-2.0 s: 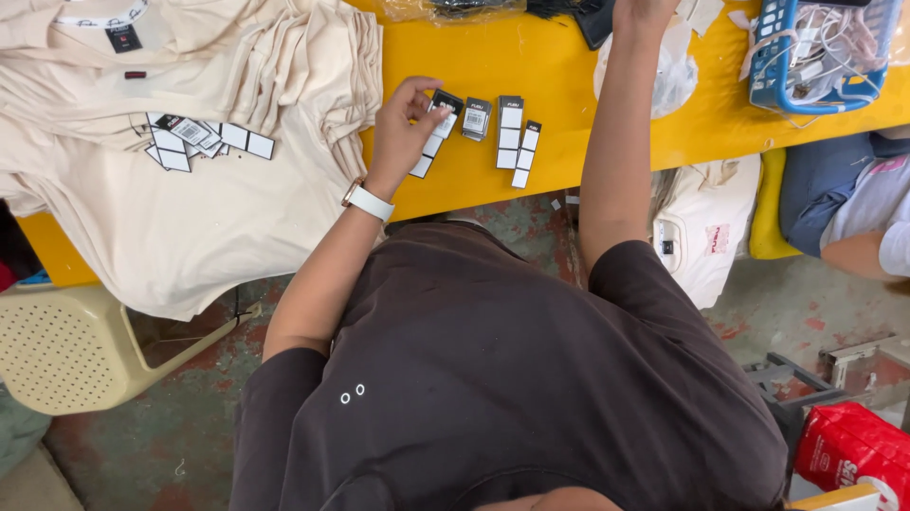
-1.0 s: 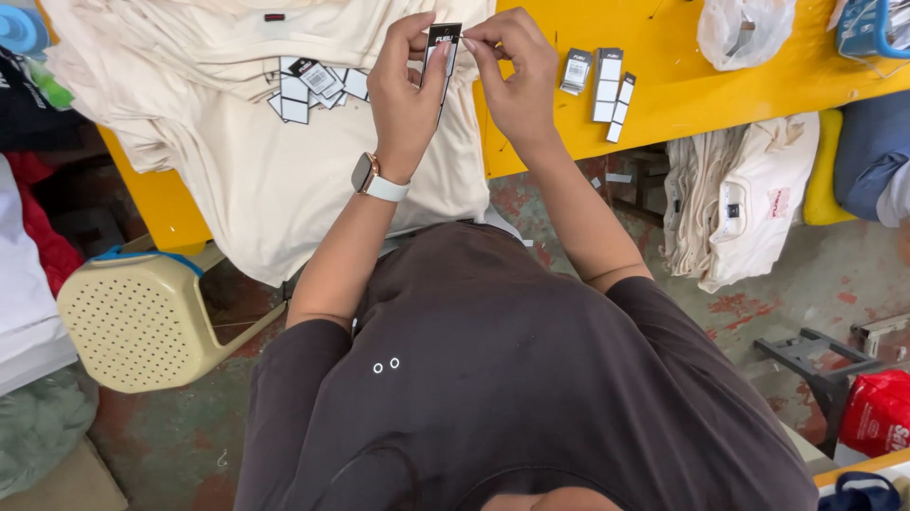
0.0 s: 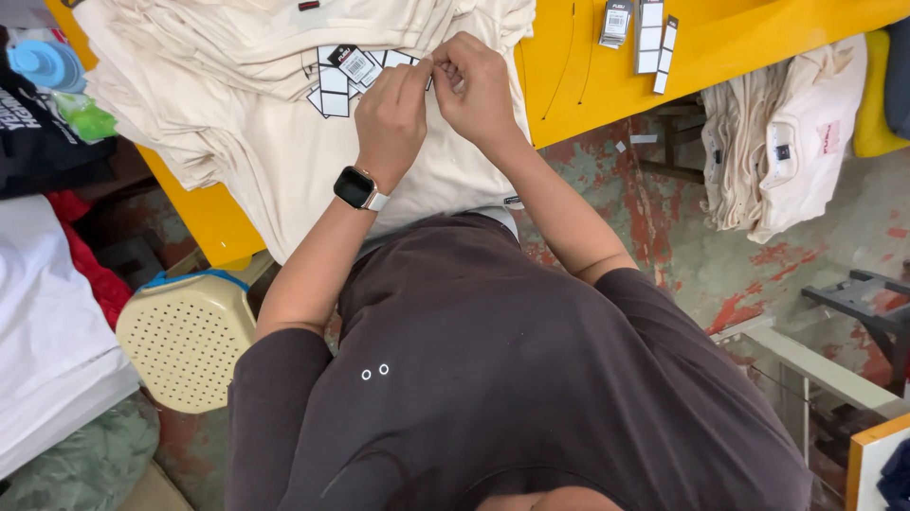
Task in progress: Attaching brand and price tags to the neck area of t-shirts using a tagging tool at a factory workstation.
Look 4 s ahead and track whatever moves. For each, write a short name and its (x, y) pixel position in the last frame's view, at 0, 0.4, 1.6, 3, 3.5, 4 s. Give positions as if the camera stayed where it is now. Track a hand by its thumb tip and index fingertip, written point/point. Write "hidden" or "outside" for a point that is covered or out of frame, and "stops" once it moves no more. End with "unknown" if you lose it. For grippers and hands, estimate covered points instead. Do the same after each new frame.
black and white hang tag pair: (428, 74) (411, 51) (341, 41) (355, 50) (355, 41) (335, 44)
left hand: (410, 78)/(427, 62) (391, 57)/(407, 63) outside (322, 70)/(355, 65) (355, 66)/(362, 68) outside
right hand: (441, 68)/(439, 74) (424, 56)/(409, 35) outside outside outside outside

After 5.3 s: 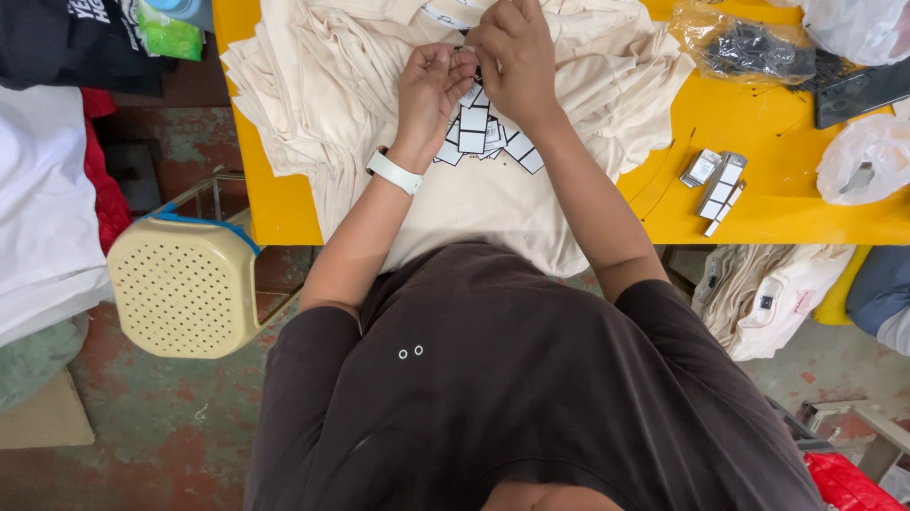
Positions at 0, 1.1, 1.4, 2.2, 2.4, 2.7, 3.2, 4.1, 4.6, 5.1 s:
black and white hang tag pair: (473, 116) (490, 104) (477, 106) (474, 108) (473, 108) (463, 114) (473, 99) stops
thin black tag string: (655, 172) (655, 172) (655, 172) (655, 172) (655, 172) (655, 172) (655, 172) (673, 153) hidden hidden
left hand: (447, 51)/(452, 52) (488, 91)/(504, 86) (472, 58)/(481, 57) (472, 57)/(478, 62) (466, 62)/(474, 69) (466, 65)/(470, 65) (542, 119)/(539, 96) (688, 179)/(700, 163) (727, 185)/(734, 168) (736, 187)/(741, 172)
right hand: (485, 36)/(471, 45) (483, 27)/(492, 28) (487, 38)/(488, 42) (475, 43)/(478, 55) (481, 53)/(474, 72) (491, 71)/(486, 46) (660, 194)/(684, 201) (671, 168)/(669, 163) (811, 126)/(813, 116) (758, 119)/(766, 124)

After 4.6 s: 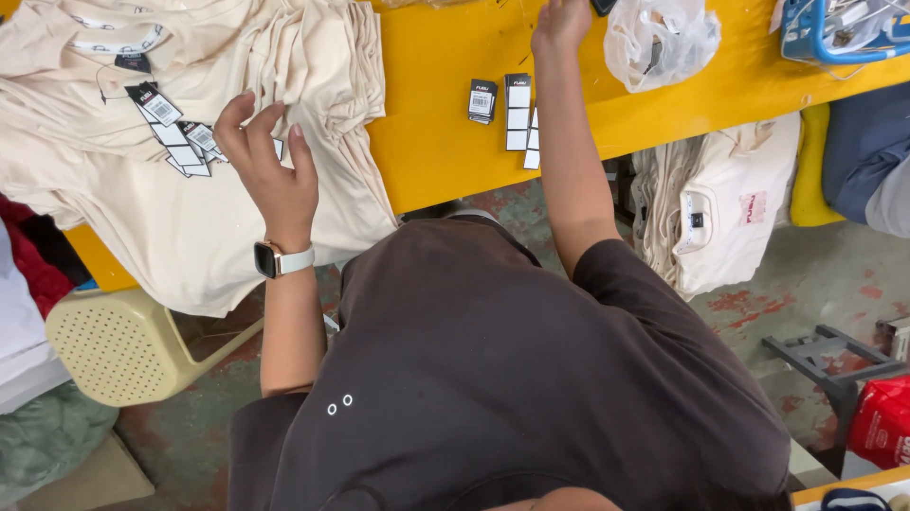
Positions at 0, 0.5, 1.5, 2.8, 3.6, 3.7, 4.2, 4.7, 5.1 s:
long white three-panel tag: (533, 142) (533, 142) (533, 142) (533, 142) (533, 142) (533, 142) (516, 144) (425, 175) (453, 155)
small barcode price tag: hidden hidden hidden (235, 115) (366, 181) (387, 183) (476, 166) (431, 141) (469, 117)
cream t-shirt: hidden hidden hidden (175, 90) (155, 95) stops
left hand: (285, 126)/(281, 106) (305, 124)/(303, 107) (213, 113)/(212, 106) (153, 122)/(151, 112) (363, 183)/(355, 187) (382, 184)/(372, 185) (471, 165)/(464, 165) (435, 145)/(420, 118) (467, 122)/(471, 109)
right hand: (581, 20)/(582, 9) (537, 33)/(549, 35) unknown

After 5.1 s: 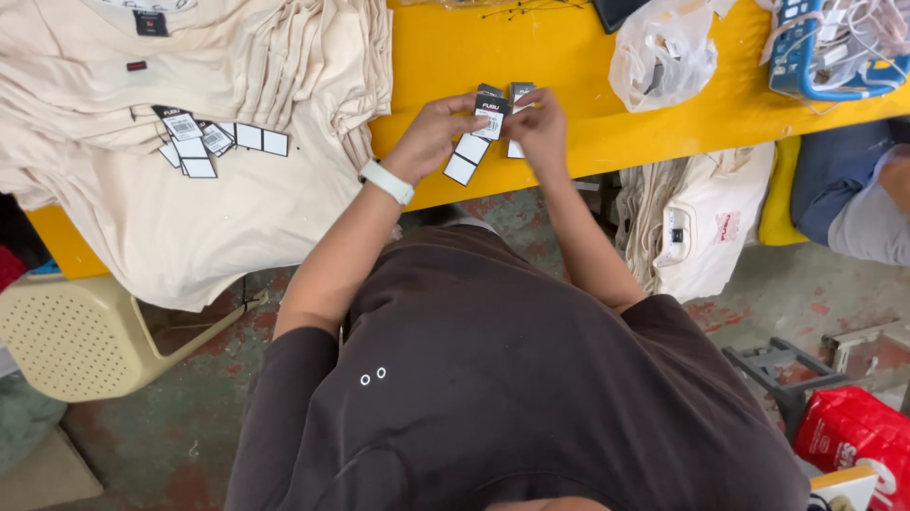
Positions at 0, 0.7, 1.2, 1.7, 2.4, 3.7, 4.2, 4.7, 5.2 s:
long white three-panel tag: (468, 153) (338, 182) (212, 188) (135, 177) (104, 124) (77, 112) (178, 119) (165, 117) (178, 115)
small barcode price tag: (489, 116) (340, 139) (192, 145) (103, 136) (87, 120) hidden (177, 85) (181, 91) (196, 92)
left hand: (487, 121)/(491, 108) (347, 145)/(336, 129) (201, 150)/(179, 118) (105, 134)/(94, 110) (86, 132)/(89, 113) (129, 106)/(146, 123) (168, 89)/(137, 70) (145, 32)/(148, 39) (150, 44)/(142, 41)
right hand: (505, 123)/(521, 104) (385, 70)/(388, 81) (212, 123)/(209, 124) (116, 124)/(121, 134) (98, 119)/(109, 137) (184, 91)/(184, 93) outside/(176, 27) (178, 24)/(176, 27) (184, 39)/(173, 35)

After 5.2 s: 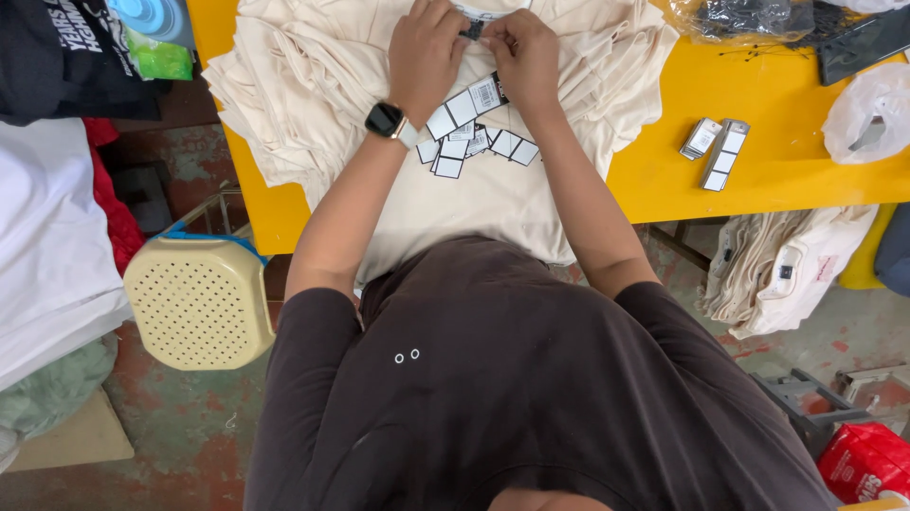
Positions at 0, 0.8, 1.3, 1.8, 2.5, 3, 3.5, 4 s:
left hand: (460, 39)/(461, 36) (507, 131)/(507, 144) (513, 125)/(517, 134) (476, 96)/(480, 99) (430, 40)/(434, 34) (433, 44)/(435, 42) (434, 47)/(436, 43) (438, 58)/(439, 59)
right hand: (490, 38)/(488, 35) (491, 32)/(496, 32) (490, 44)/(488, 11) (456, 10)/(455, 10) (448, 25)/(440, 29) (449, 28)/(435, 36) (450, 31)/(444, 29) (456, 50)/(438, 52)

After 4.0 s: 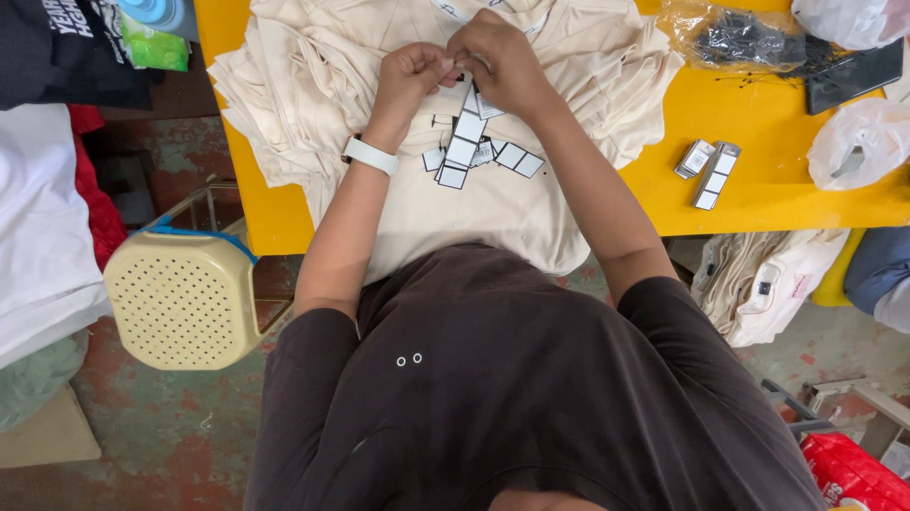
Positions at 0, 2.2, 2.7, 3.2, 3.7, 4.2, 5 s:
long white three-panel tag: (468, 128) (469, 153) stops
small barcode price tag: (488, 104) (498, 127) stops
small barcode price tag: hidden (701, 156) (701, 156) (708, 165) (710, 162) (764, 184) (714, 179)
long white three-panel tag: hidden (717, 172) (717, 172) (717, 172) (722, 179) (737, 192) (684, 200)
cream t-shirt: hidden (505, 72) (487, 78) stops
left hand: (451, 63)/(452, 64) (458, 55)/(480, 16) (651, 192)/(677, 180) (706, 160)/(698, 160) (706, 158)/(702, 159) (758, 177)/(753, 176) (713, 171)/(705, 171)

